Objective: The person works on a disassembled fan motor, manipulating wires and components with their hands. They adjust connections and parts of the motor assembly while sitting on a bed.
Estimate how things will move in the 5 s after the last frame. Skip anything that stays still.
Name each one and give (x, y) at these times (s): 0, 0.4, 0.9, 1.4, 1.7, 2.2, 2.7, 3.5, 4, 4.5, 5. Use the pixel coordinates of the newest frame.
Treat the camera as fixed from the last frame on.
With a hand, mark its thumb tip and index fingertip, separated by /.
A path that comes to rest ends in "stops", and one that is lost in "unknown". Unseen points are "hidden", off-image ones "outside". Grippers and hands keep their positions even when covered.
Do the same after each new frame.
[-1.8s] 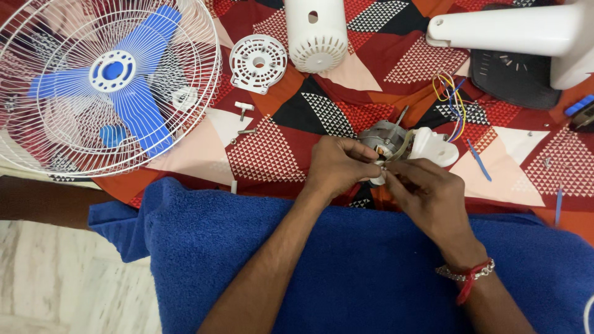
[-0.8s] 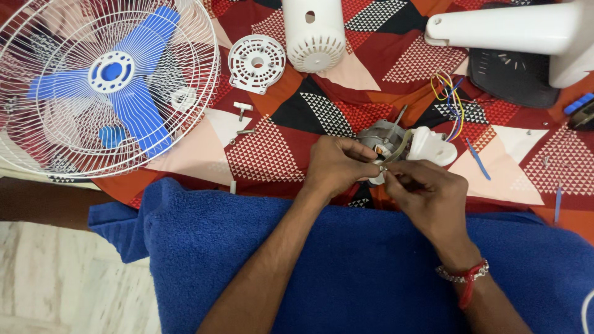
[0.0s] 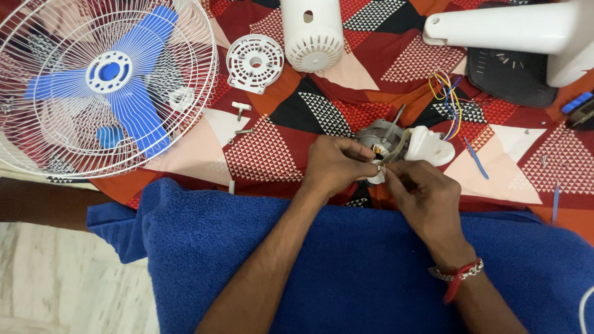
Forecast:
right hand: (388, 173)/(391, 163) (383, 177)/(388, 167) (386, 174)/(392, 154) (383, 174)/(389, 152) (384, 177)/(391, 149) (385, 178)/(395, 140) (384, 175)/(404, 141) (385, 176)/(415, 133) (387, 176)/(410, 135) (385, 175)/(414, 130) (385, 180)/(381, 164)

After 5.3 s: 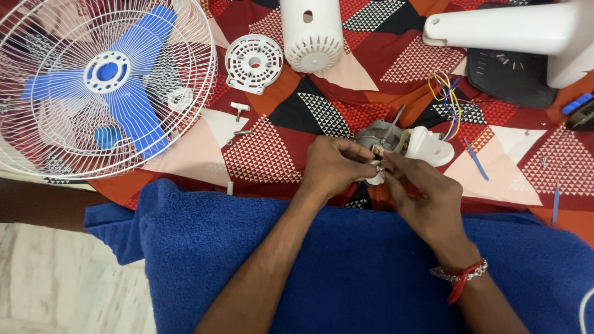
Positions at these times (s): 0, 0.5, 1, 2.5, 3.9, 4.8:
right hand: (384, 177)/(388, 151) (384, 178)/(389, 147) (386, 177)/(386, 161) stops

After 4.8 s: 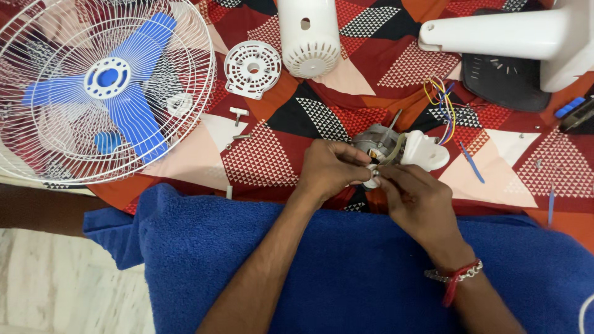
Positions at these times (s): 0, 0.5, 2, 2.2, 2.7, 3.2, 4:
small blue screwdriver: (472, 164) (472, 164) hidden (507, 146) (454, 174) (396, 181) (395, 180)
right hand: (382, 180)/(382, 168) (380, 180)/(382, 170) (486, 153)/(480, 145) (503, 152)/(512, 138) (446, 166)/(434, 175) (400, 190)/(393, 177) (399, 185)/(398, 182)

